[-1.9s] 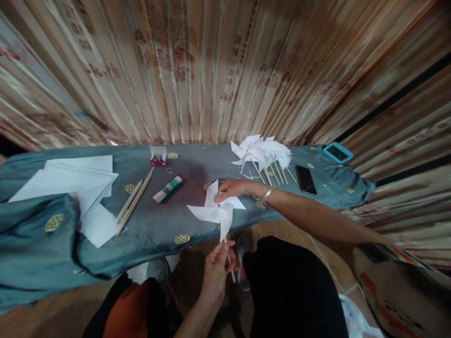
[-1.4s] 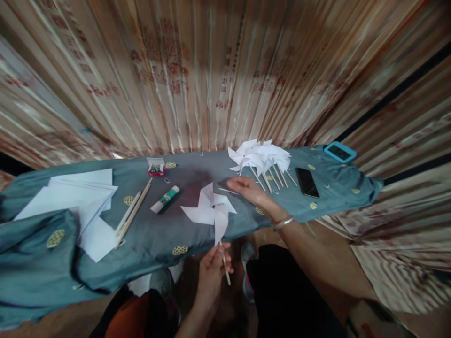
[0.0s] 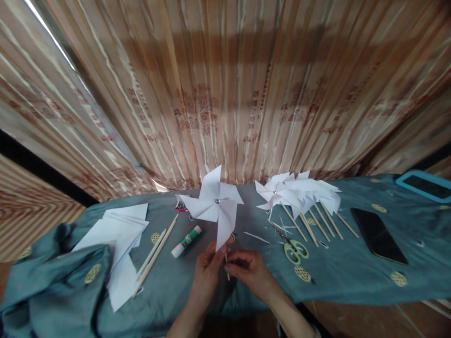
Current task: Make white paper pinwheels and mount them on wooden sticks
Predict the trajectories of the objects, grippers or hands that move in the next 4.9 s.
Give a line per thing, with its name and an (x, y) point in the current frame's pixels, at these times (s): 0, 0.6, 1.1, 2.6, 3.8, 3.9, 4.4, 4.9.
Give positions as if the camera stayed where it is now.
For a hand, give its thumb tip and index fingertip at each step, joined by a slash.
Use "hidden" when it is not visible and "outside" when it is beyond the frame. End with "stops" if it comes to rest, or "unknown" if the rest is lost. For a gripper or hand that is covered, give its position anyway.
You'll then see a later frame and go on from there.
white paper pinwheel on a wooden stick: (217, 201) (218, 200) (232, 206) (229, 203) (237, 205) (236, 204) (238, 207) (231, 202)
left hand: (229, 246)/(230, 245) (232, 249)/(230, 245) (235, 255)/(233, 253) (228, 252)/(228, 248) (231, 253)/(230, 252) (231, 253)/(230, 252) (231, 255)/(231, 255) (227, 251)/(227, 250)
right hand: (224, 268)/(223, 269) (227, 260)/(225, 262) (266, 209)/(264, 201) (230, 243)/(230, 247) (244, 227)/(247, 239) (240, 233)/(241, 244) (265, 218)/(264, 215) (250, 230)/(253, 236)

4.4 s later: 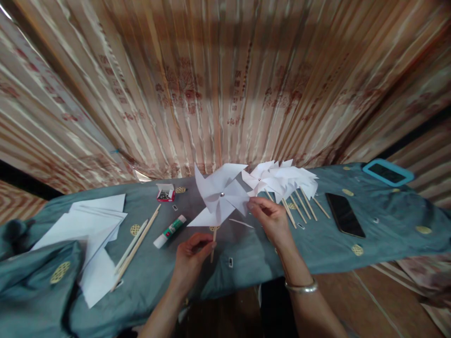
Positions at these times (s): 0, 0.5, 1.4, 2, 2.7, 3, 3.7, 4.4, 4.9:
white paper pinwheel on a wooden stick: (222, 195) (214, 190) (219, 194) (219, 192) (216, 191) (220, 192) (224, 193) stops
left hand: (215, 242)/(214, 243) (211, 239)/(210, 238) (215, 243)/(213, 243) (214, 241)/(213, 240) (214, 240)/(213, 239) (214, 240)/(215, 238) (222, 246)/(220, 245) stops
right hand: (248, 204)/(247, 202) (232, 217)/(236, 223) (255, 200)/(254, 197) (245, 209)/(245, 208) (220, 223)/(224, 231) (213, 231)/(211, 234) (278, 192)/(259, 189) (271, 197)/(242, 208) (263, 201)/(238, 217)

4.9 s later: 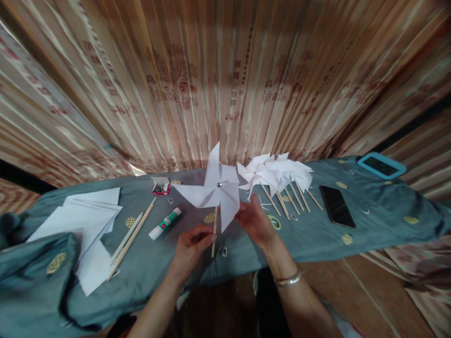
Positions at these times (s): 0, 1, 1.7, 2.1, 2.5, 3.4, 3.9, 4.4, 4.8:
right hand: (255, 192)/(230, 209) (262, 192)/(240, 195) (263, 189)/(250, 186) (244, 200)/(238, 195) (237, 203)/(235, 197) (265, 189)/(264, 188) (248, 197)/(246, 198) (233, 206)/(232, 210) (221, 212)/(221, 217)

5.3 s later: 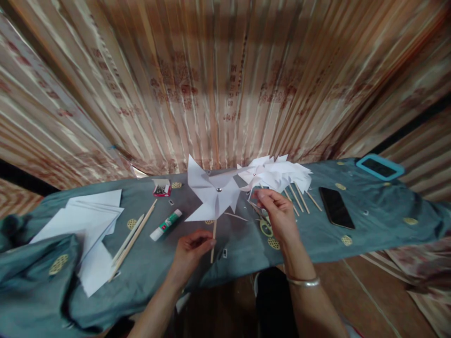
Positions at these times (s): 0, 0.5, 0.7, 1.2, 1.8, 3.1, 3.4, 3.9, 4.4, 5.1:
white paper pinwheel on a wooden stick: (219, 191) (223, 191) (222, 191) (221, 191) (217, 189) (220, 190) (221, 191) (223, 191) (219, 188) (247, 168)
right hand: (257, 193)/(254, 194) (247, 197)/(244, 197) (243, 201)/(240, 202) (235, 206)/(235, 207) (222, 214)/(221, 221) (262, 196)/(237, 202) (257, 198)/(233, 211) (252, 199)/(231, 207) (218, 229)/(213, 229) (252, 201)/(253, 207)

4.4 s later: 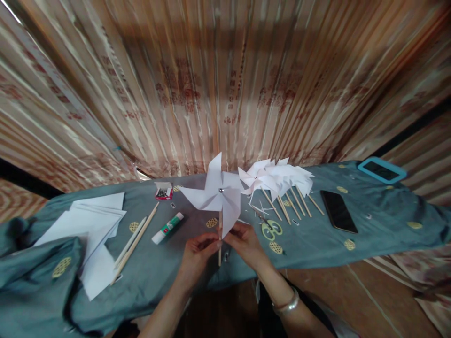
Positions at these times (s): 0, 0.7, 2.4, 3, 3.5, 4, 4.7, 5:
white paper pinwheel on a wooden stick: (221, 191) (249, 171) (250, 182) stops
large white paper sheet: (85, 225) (85, 225) (85, 225) (85, 225) (82, 230) (78, 233) (171, 218) (201, 214)
left hand: (223, 241)/(221, 238) (214, 251)/(212, 242) unknown
right hand: (220, 232)/(215, 232) (253, 204)/(254, 210) outside (94, 250)/(102, 248) (86, 257)/(94, 257) (89, 256)/(100, 255) (198, 223)/(201, 228) (222, 228)/(223, 233)

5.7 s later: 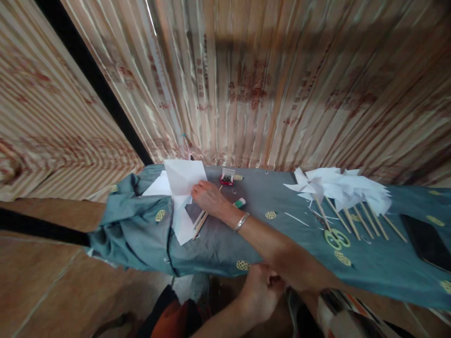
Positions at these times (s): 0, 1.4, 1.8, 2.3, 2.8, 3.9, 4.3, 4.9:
large white paper sheet: (185, 177) (189, 188) stops
small white paper square: (184, 226) (273, 234) (266, 225) (266, 225) (270, 230) (259, 227) stops
left hand: (293, 276)/(301, 284) (270, 255)/(274, 246) (261, 233)/(261, 227) (267, 240)/(269, 243) (268, 250)/(273, 249) (272, 259)/(274, 235) (271, 259)/(272, 235) (275, 260)/(271, 235)
right hand: (196, 196)/(196, 198) (300, 254)/(292, 251) (287, 227)/(283, 226) (285, 228)/(281, 227) (293, 245)/(287, 244) (273, 221)/(276, 223) stops

